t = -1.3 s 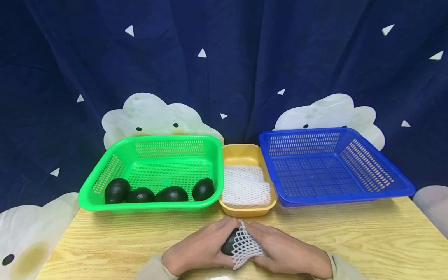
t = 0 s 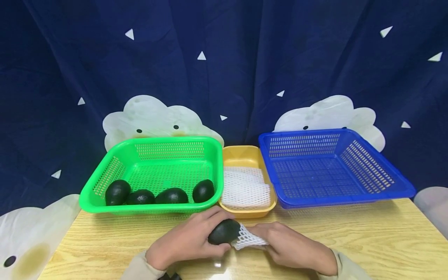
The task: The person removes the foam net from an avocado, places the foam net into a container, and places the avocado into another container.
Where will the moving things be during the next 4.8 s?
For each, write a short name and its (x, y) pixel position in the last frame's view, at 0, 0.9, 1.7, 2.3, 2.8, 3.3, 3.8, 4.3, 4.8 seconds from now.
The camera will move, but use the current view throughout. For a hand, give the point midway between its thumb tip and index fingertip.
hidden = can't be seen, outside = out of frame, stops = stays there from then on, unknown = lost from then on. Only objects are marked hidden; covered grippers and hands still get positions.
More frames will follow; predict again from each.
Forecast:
dark green avocado: (223, 233) (211, 210) (194, 188) (183, 178) (174, 172) (170, 164) (169, 159) (168, 151) (170, 149)
left hand: (234, 232) (222, 210) (206, 188) (195, 178) (187, 171) (182, 165) (180, 159) (179, 152) (181, 151)

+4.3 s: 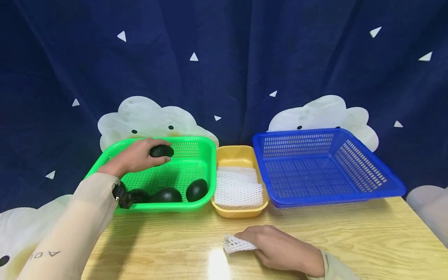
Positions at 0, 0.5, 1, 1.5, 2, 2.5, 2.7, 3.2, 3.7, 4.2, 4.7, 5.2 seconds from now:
dark green avocado: (160, 152) (163, 150) (162, 163) (161, 169) (161, 172) (165, 177) stops
left hand: (172, 153) (175, 152) (175, 164) (175, 169) (174, 169) (172, 164) (171, 162) (164, 161) (163, 159) (166, 163) (188, 171) (198, 187)

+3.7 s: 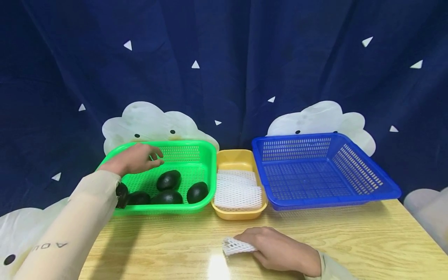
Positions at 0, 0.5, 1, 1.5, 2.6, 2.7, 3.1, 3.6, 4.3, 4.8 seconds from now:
white foam net: (240, 247) (240, 248) (240, 247) (240, 247) (240, 246) (240, 246) (241, 245) (246, 232) (239, 190) (230, 165)
left hand: (165, 162) (168, 165) (189, 173) (198, 188) (209, 216) (209, 217) (216, 225) (217, 228) stops
right hand: (241, 245) (241, 246) (241, 245) (241, 244) (240, 244) (240, 243) (242, 242) (245, 230) (243, 188) (234, 168)

